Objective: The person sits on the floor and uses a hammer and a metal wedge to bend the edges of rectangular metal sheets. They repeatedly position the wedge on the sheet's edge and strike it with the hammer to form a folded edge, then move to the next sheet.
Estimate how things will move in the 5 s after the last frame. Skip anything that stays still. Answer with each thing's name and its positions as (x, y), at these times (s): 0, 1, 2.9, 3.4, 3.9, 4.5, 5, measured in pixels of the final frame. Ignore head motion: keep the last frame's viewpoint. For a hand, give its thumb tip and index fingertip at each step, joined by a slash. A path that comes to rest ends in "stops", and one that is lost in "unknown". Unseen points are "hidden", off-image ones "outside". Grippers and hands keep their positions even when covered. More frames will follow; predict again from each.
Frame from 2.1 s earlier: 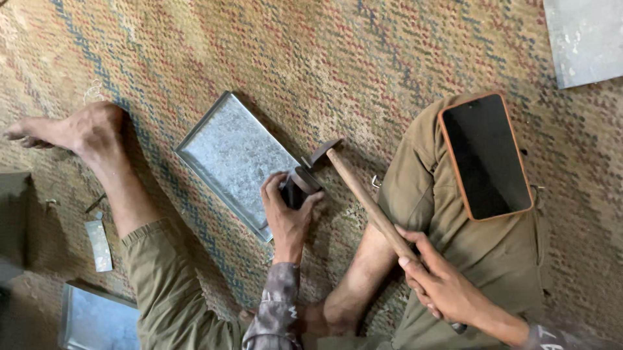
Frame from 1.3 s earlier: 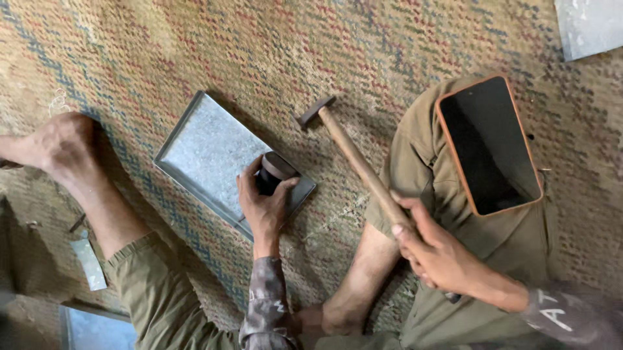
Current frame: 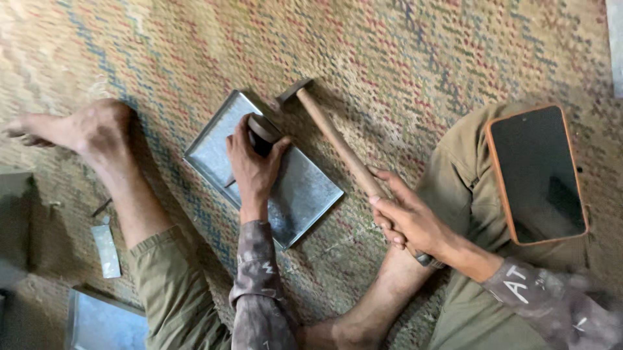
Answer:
wooden-handled hammer: (349, 157) (361, 124) (343, 115) (337, 142) stops
dark metal wedge: (259, 138) (346, 227) (328, 237) stops
rectangular metal sheet tray: (273, 180) (273, 180) outside hidden hidden hidden hidden
rectangular metal sheet tray: (617, 49) (617, 49) (617, 49) (617, 49) outside (240, 186) (265, 169)
left hand: (289, 142)/(248, 118) (338, 223)/(309, 204) outside unknown
right hand: (377, 204)/(371, 179) (381, 157)/(375, 132) (365, 157)/(365, 125) outside (562, 2)/outside (270, 233)/(270, 223) (326, 192)/(323, 166)

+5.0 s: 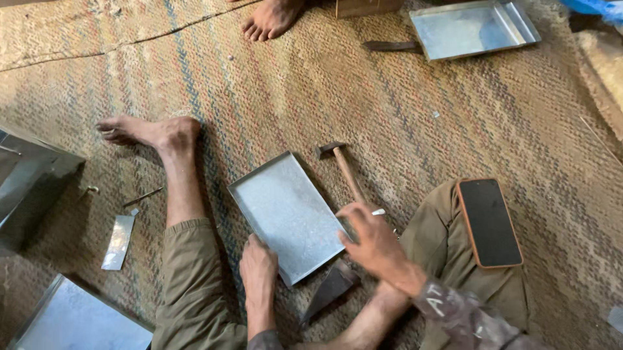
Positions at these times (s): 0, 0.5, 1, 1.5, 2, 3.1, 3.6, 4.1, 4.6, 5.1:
wooden-handled hammer: (350, 180) (360, 201) (357, 200) (358, 204) (357, 210) (349, 195) (344, 217) (352, 213) (360, 210) (371, 218)
dark metal wedge: (331, 289) (331, 289) (339, 289) (285, 220) (284, 189) (276, 181) (284, 177) (289, 187) (307, 189) (303, 195)
rectangular metal sheet tray: (288, 216) (321, 198) stops
left hand: (264, 244)/(260, 242) (321, 277)/(304, 270) (347, 297)/(328, 267) (293, 232)/(279, 202) (286, 200)/(275, 173) (170, 118)/(166, 129) (269, 166)/(252, 145) (302, 197)/(283, 177) (315, 190)/(297, 171) (224, 132)/(217, 108)
right hand: (342, 240)/(343, 219) (376, 251)/(378, 209) (371, 252)/(371, 212) (369, 256)/(372, 215) (370, 266)/(368, 232) (366, 248)/(363, 236) (370, 265)/(368, 252) unknown

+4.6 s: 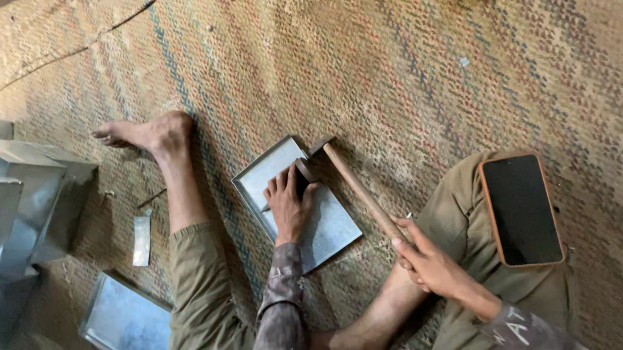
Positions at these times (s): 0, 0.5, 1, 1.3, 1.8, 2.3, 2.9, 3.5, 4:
wooden-handled hammer: (368, 199) (381, 209) (395, 211) (394, 225) (415, 248) (411, 229) (429, 264) (423, 254) (420, 248)
dark metal wedge: (301, 179) (301, 182) (310, 197) (317, 203) (324, 215) (325, 213) (339, 221) (342, 180) (342, 180)
rectangular metal sheet tray: (304, 209) (304, 209) (304, 209) (304, 209) (304, 209) (304, 209) (304, 209) (304, 209) (277, 205)
left hand: (311, 178)/(288, 157) (195, 121)/(174, 96) (235, 144)/(212, 119) (331, 211)/(311, 187) (340, 222)/(318, 196) (356, 243)/(320, 201) (348, 233)/(335, 214) (289, 210)/(275, 201) (255, 216)/(258, 224)
right hand: (401, 246)/(397, 225) (412, 258)/(406, 236) (419, 270)/(412, 247) (423, 283)/(417, 260) (437, 309)/(429, 280) (441, 299)/(433, 271) (458, 330)/(447, 300) (452, 318)/(447, 289) (448, 307)/(445, 279)

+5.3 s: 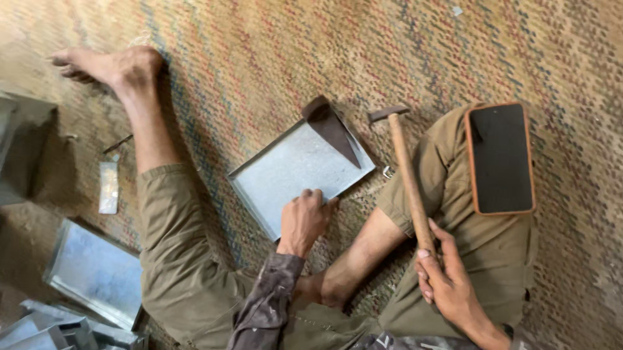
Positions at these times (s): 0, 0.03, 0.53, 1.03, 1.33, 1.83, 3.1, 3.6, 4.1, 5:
wooden-handled hammer: (413, 190) (411, 189) (401, 187) (402, 192) (402, 192) (410, 188) hidden hidden hidden (372, 186)
dark metal wedge: (330, 127) (330, 127) (330, 127) (299, 112) (260, 93) (344, 64) (349, 55) stops
rectangular metal sheet tray: (300, 175) (301, 174) (289, 157) (289, 157) (289, 157) (289, 157) (110, 259) outside outside hidden
left hand: (334, 202)/(316, 204) (335, 201)/(317, 204) (328, 147)/(290, 127) (132, 57)/(146, 56) (126, 82)/(66, 63) (118, 93)/(80, 81) (160, 217)/(164, 218) outside outside (381, 229)/(361, 201)
right hand: (423, 255)/(426, 226) (422, 255)/(426, 226) (413, 257)/(419, 223) (412, 261)/(419, 226) (410, 262)/(420, 226) (419, 260)/(431, 227) unknown

